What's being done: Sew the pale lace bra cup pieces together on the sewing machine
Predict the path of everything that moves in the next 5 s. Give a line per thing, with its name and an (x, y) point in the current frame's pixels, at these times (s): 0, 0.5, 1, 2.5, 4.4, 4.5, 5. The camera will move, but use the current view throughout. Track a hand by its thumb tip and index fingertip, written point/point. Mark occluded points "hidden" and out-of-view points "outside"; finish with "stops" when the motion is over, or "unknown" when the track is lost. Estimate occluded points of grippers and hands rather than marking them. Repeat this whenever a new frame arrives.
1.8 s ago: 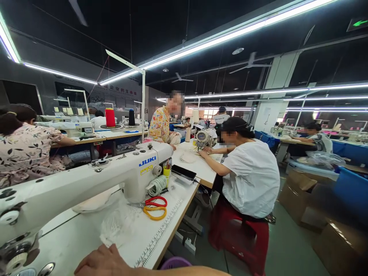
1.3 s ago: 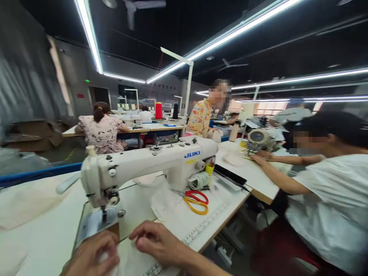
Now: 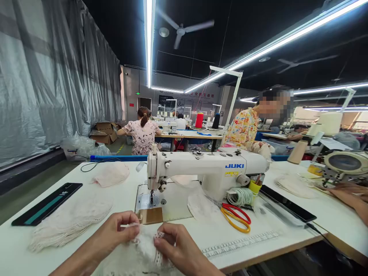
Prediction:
pale lace bra cup piece: (140, 253) (136, 214) (142, 201) (139, 192) (142, 183) (142, 182) (140, 185)
left hand: (147, 225)/(139, 230) (146, 205)/(146, 204) (147, 197)/(150, 197) (149, 203)/(155, 203) (153, 198)/(157, 204) (153, 197)/(158, 203) (152, 203)/(156, 210)
right hand: (158, 241)/(163, 247) (163, 215)/(162, 218) (157, 213)/(154, 212) (164, 211)/(157, 208) (161, 207)/(159, 207) stops

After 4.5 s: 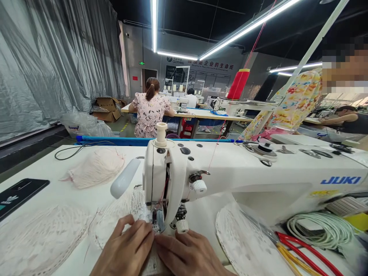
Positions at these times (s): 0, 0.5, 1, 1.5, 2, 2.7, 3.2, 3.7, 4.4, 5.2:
pale lace bra cup piece: (120, 213) (118, 215) (113, 214) (112, 207) (149, 272) hidden outside outside outside outside
sheer mesh cup lining: (246, 242) (246, 242) (246, 242) (246, 242) (246, 242) (282, 258) outside outside outside outside
left hand: (148, 236)/(157, 237) (146, 236)/(154, 244) (145, 232)/(154, 237) (136, 219)/(152, 226) unknown
right hand: (166, 252)/(159, 249) (166, 250)/(159, 249) (164, 250)/(155, 244) (166, 248)/(157, 243) outside unknown

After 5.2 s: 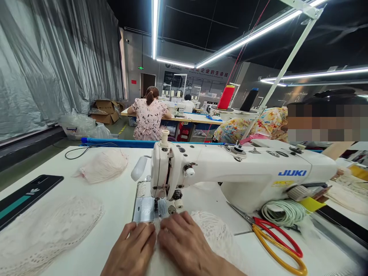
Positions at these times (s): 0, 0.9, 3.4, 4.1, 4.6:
pale lace bra cup piece: (157, 257) (155, 230) (159, 216) (152, 199) (152, 202)
sheer mesh cup lining: (158, 263) (155, 240) hidden hidden hidden
left hand: (152, 242)/(161, 237) (145, 215)/(154, 216) (155, 242)/(159, 234) (159, 221)/(160, 213) (150, 227)/(158, 224)
right hand: (162, 236)/(165, 239) (162, 245)/(163, 227) (162, 263)/(167, 234) (158, 250)/(160, 210) (168, 225)/(162, 228)

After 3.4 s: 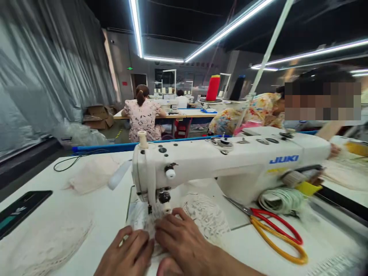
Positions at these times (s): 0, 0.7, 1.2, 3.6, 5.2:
pale lace bra cup piece: (147, 224) (140, 206) (141, 209) outside (130, 254)
sheer mesh cup lining: hidden hidden hidden outside (132, 264)
left hand: (142, 253)/(150, 242) (147, 229)/(151, 219) (138, 236)/(149, 231) (117, 271)/(154, 246) (126, 224)/(138, 220)
right hand: (150, 275)/(158, 240) (147, 261)/(150, 215) (158, 231)/(154, 235) outside/(144, 274) (154, 255)/(154, 256)

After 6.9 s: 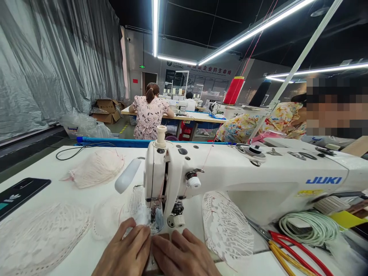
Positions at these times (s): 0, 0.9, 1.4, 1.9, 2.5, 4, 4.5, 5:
pale lace bra cup piece: (120, 211) (117, 204) outside hidden hidden hidden hidden hidden
left hand: (144, 240)/(157, 242) (129, 225)/(145, 218) outside unknown
right hand: (160, 254)/(155, 247) outside/(153, 239) outside unknown

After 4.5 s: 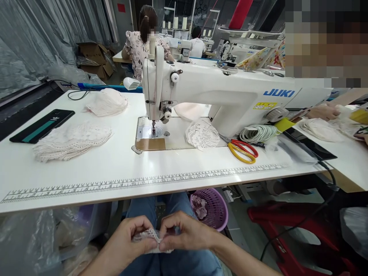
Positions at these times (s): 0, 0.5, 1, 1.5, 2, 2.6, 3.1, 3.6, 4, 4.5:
pale lace bra cup piece: (151, 240) (155, 240) (158, 234) (156, 238) (161, 231) (157, 238) (157, 241) (153, 240) (154, 236) (156, 233)
sheer mesh cup lining: (151, 234) (149, 230) (146, 226) (147, 232) (153, 233) (160, 234) hidden hidden hidden hidden
left hand: (156, 242)/(150, 242) (157, 246)/(157, 235) (148, 236)/(156, 238) unknown
right hand: (162, 255)/(163, 248) (161, 249)/(169, 245) (164, 230)/(163, 230) (174, 231)/(167, 235) (167, 222)/(164, 227) (174, 258)/(172, 244) (176, 271)/(172, 251) (178, 265)/(172, 249) (175, 253)/(171, 246) (160, 232)/(166, 231)

